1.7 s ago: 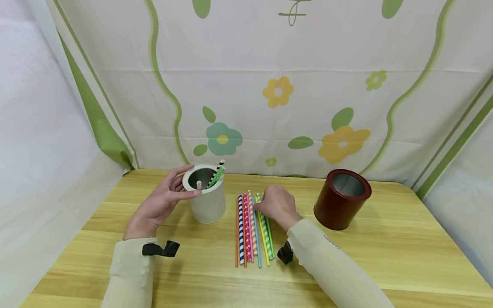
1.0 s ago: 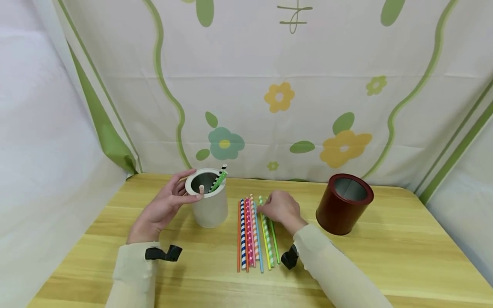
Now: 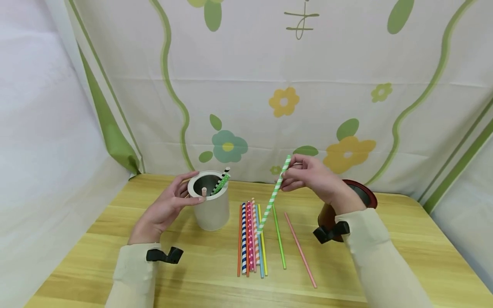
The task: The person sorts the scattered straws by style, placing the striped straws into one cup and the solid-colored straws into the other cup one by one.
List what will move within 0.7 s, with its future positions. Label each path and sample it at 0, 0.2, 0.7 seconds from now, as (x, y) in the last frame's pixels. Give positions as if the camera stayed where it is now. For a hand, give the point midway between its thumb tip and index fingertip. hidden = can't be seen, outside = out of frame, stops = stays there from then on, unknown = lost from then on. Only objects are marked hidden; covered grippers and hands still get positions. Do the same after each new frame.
green and white striped straw: (274, 194) (276, 190) (278, 184)

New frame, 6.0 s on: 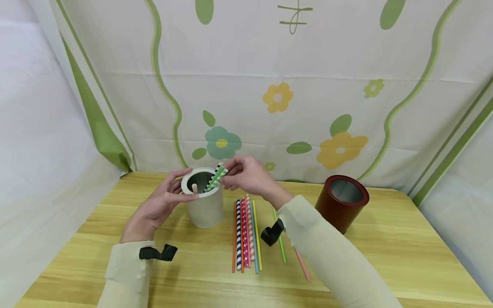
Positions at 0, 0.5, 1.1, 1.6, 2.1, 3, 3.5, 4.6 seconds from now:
right hand: (221, 179) (240, 173) (252, 184) (256, 198) (251, 209) (251, 215) (252, 215) (257, 205)

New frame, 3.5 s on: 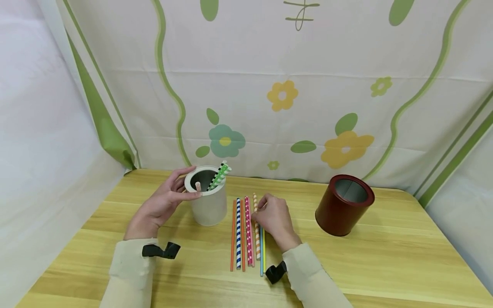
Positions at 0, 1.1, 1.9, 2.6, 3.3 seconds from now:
orange and white striped straw: (257, 227) (260, 219) (266, 206) (272, 183) (269, 176)
right hand: (255, 214) (260, 204) (270, 192) (283, 178) (277, 174)

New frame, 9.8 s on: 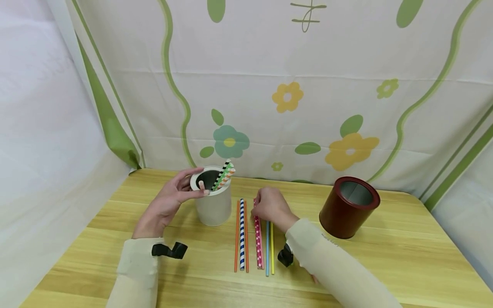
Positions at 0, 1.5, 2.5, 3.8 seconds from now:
pink straw with white pattern: (258, 234) (257, 228) (269, 196) (253, 157)
right hand: (255, 214) (255, 206) (273, 171) (270, 140)

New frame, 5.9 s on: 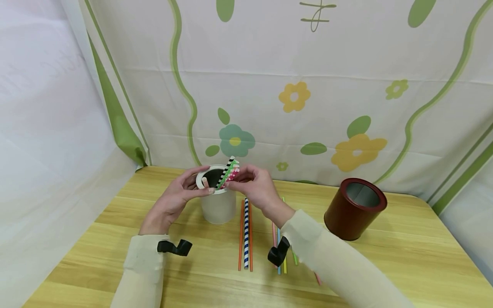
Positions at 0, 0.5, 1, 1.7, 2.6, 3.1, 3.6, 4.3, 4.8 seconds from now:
right hand: (228, 182) (230, 180) (226, 183) (239, 175) (256, 181) (247, 208) (246, 214) (249, 215) (250, 214)

